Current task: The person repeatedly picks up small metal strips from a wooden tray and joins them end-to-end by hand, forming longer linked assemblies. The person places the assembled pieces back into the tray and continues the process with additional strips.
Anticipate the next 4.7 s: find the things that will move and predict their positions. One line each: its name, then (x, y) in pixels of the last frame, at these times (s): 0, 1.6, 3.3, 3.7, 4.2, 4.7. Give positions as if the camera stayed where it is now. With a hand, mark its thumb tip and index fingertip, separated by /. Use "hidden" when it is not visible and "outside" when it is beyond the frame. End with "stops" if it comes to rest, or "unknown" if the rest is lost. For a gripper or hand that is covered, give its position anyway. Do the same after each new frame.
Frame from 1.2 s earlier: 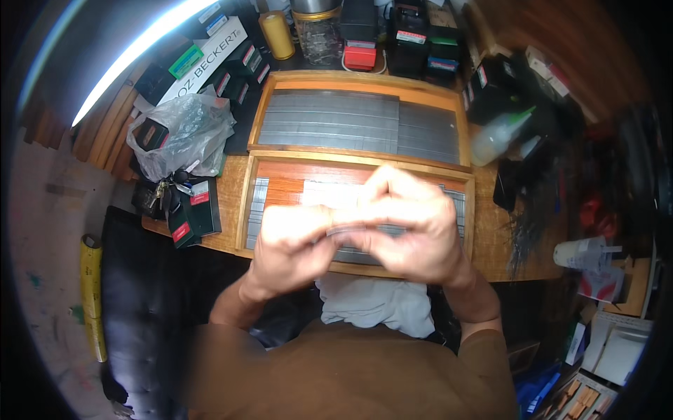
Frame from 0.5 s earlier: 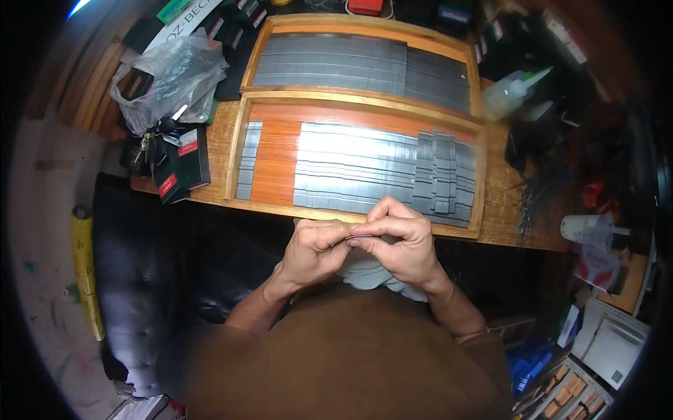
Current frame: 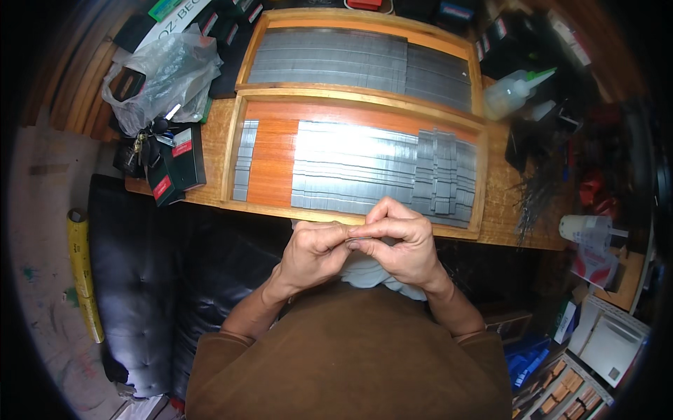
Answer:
narrow strip of metal needles: (352, 240) (351, 262) (350, 260) (345, 259) (333, 250) (333, 250)
left hand: (354, 240)/(364, 231) (352, 264)/(364, 255) (354, 265)/(363, 253) (344, 259)/(357, 249) (339, 247)/(347, 239) (340, 248)/(349, 237)
right hand: (352, 244)/(351, 233) (352, 265)/(352, 253) (353, 266)/(353, 254) (351, 263)/(348, 252) (343, 249)/(341, 241) (343, 251)/(344, 243)

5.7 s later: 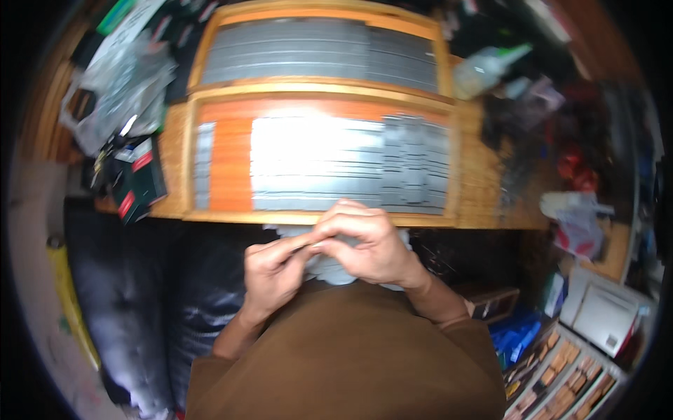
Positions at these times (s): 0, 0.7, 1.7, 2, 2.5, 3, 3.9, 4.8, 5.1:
narrow strip of metal needles: (308, 248) (314, 257) (338, 266) (343, 273) (331, 257) (321, 262) stops
left hand: (313, 249)/(317, 233) (325, 256)/(328, 245) (348, 267)/(355, 255) (352, 264)/(358, 261) (339, 262)/(342, 251) (322, 262)/(331, 252) stops
right hand: (318, 245)/(317, 238) (460, 166)/(460, 163) (341, 269)/(341, 258) (344, 253)/(342, 248) (334, 261)/(334, 248) (322, 268)/(324, 259) (325, 265)/(331, 256) (328, 263)/(334, 254) (325, 265)/(329, 255)

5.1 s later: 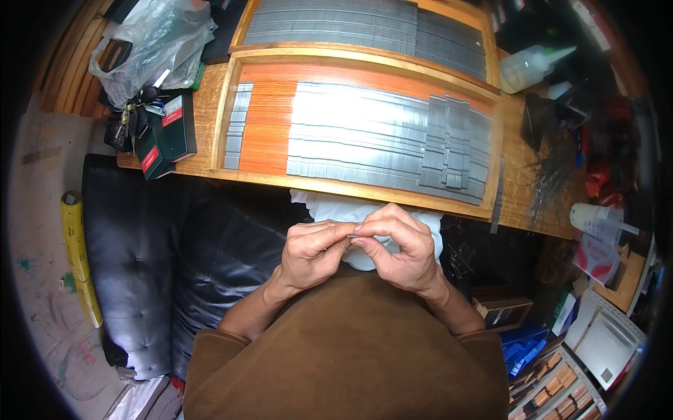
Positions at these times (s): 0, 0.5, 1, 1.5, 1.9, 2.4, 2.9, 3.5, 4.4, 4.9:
narrow strip of metal needles: (349, 237) (349, 237) (352, 237) (361, 236) (353, 234) (363, 245) (377, 250) (370, 245) (359, 245) (357, 243)
few loose metal needles: hidden hidden hidden hidden (515, 225) (512, 205) hidden hidden hidden hidden
left hand: (351, 237)/(358, 225) (352, 239)/(359, 226) (353, 240)/(360, 226) (357, 238)/(365, 228) (361, 235)/(366, 226) (369, 237)/(370, 233) (383, 247)/(391, 237) (381, 222)/(387, 226) (359, 245)/(369, 236) (358, 244)/(368, 234)
right hand: (355, 241)/(361, 230) (354, 240)/(362, 234) (359, 241)/(364, 232) (372, 234)/(377, 229) (533, 180)/(529, 183) (520, 164)/(516, 167) (387, 225)/(386, 218) (377, 209)/(370, 214) (360, 250)/(364, 239) (359, 246)/(367, 238)

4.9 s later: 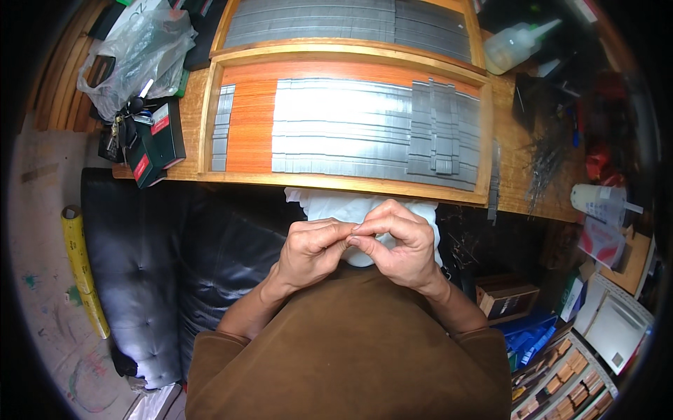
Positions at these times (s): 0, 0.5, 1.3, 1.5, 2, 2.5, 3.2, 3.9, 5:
narrow strip of metal needles: (348, 237) (349, 237) (366, 237) (361, 237) (360, 242) (397, 245) (368, 220) (360, 231) (371, 239)
thin strip of metal needles: hidden hidden hidden (482, 241) (498, 189) stops
left hand: (350, 239)/(359, 227) (350, 235)/(362, 225) (372, 245)/(378, 222) (373, 249)/(375, 219) (371, 248)/(373, 229) (403, 253)/(411, 238) (369, 224)/(371, 201) (328, 189)/(355, 197) (362, 215)/(373, 209)
right hand: (350, 240)/(357, 232) (351, 239)/(360, 233) (375, 235)/(378, 233) (501, 209)/(496, 211) (504, 143)/(502, 152) (403, 232)/(403, 231) (379, 245)/(387, 241) (371, 263)/(379, 257) (375, 268)/(379, 265)

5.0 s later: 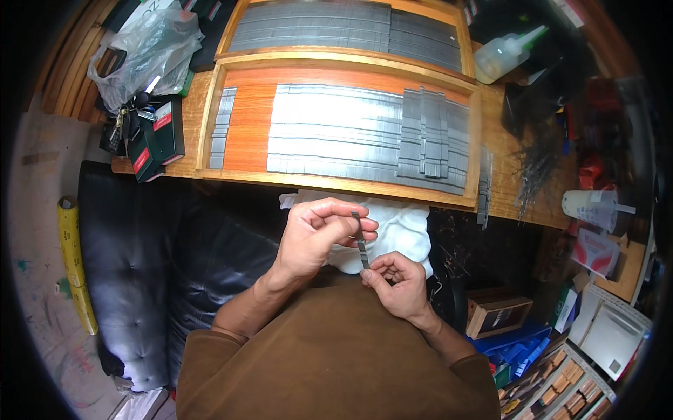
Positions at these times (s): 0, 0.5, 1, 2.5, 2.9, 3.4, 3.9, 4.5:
narrow strip of metal needles: (361, 241) (368, 244) (362, 241) (234, 128) (233, 123) (233, 121) hidden hidden
left hand: (352, 216)/(363, 211) (376, 236)/(379, 233) (370, 224)/(373, 223) (224, 189)/(212, 177) (252, 182)/(236, 160) (249, 175)/(229, 158) (290, 162)/(275, 143) (276, 123)/(270, 110)
right hand: (365, 272)/(369, 270) (360, 281)/(359, 278) (365, 257)/(366, 250) (239, 79)/(245, 80) (242, 90)/(252, 82) (258, 65)/(269, 77) (246, 49)/(274, 70) (233, 42)/(273, 64)

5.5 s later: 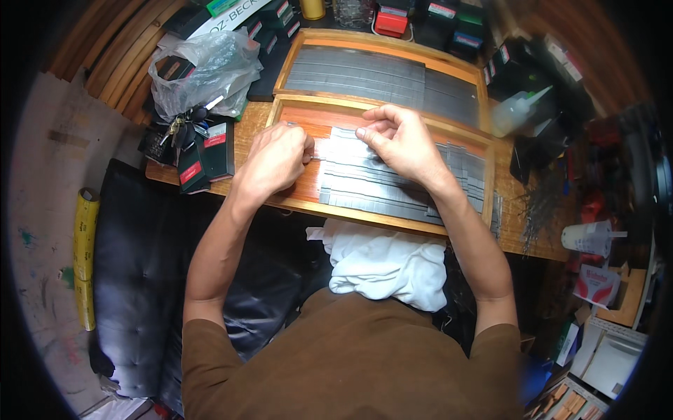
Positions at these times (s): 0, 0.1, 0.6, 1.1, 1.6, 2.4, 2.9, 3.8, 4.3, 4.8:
wide strip of metal needles: (334, 166) (334, 166) (334, 163) (333, 166) (357, 201) (382, 277) (396, 269) (389, 276) (390, 289) (390, 289)
left hand: (300, 154)/(303, 152) (304, 156)/(306, 153) (305, 158)/(304, 153) (299, 162)/(298, 157) (333, 191)/(336, 189) (395, 273)/(402, 264) (410, 254)/(419, 250) (410, 264)/(419, 249) (411, 272)/(421, 256) (412, 274)/(420, 257)
right hand: (359, 131)/(366, 118) (360, 131)/(365, 123) (337, 123)/(342, 116) (326, 127)/(327, 125) (352, 150)/(349, 148) (405, 297)/(420, 280) (384, 310)/(385, 302) (470, 300)/(453, 283) (507, 266)/(476, 262) (506, 265)/(478, 262)

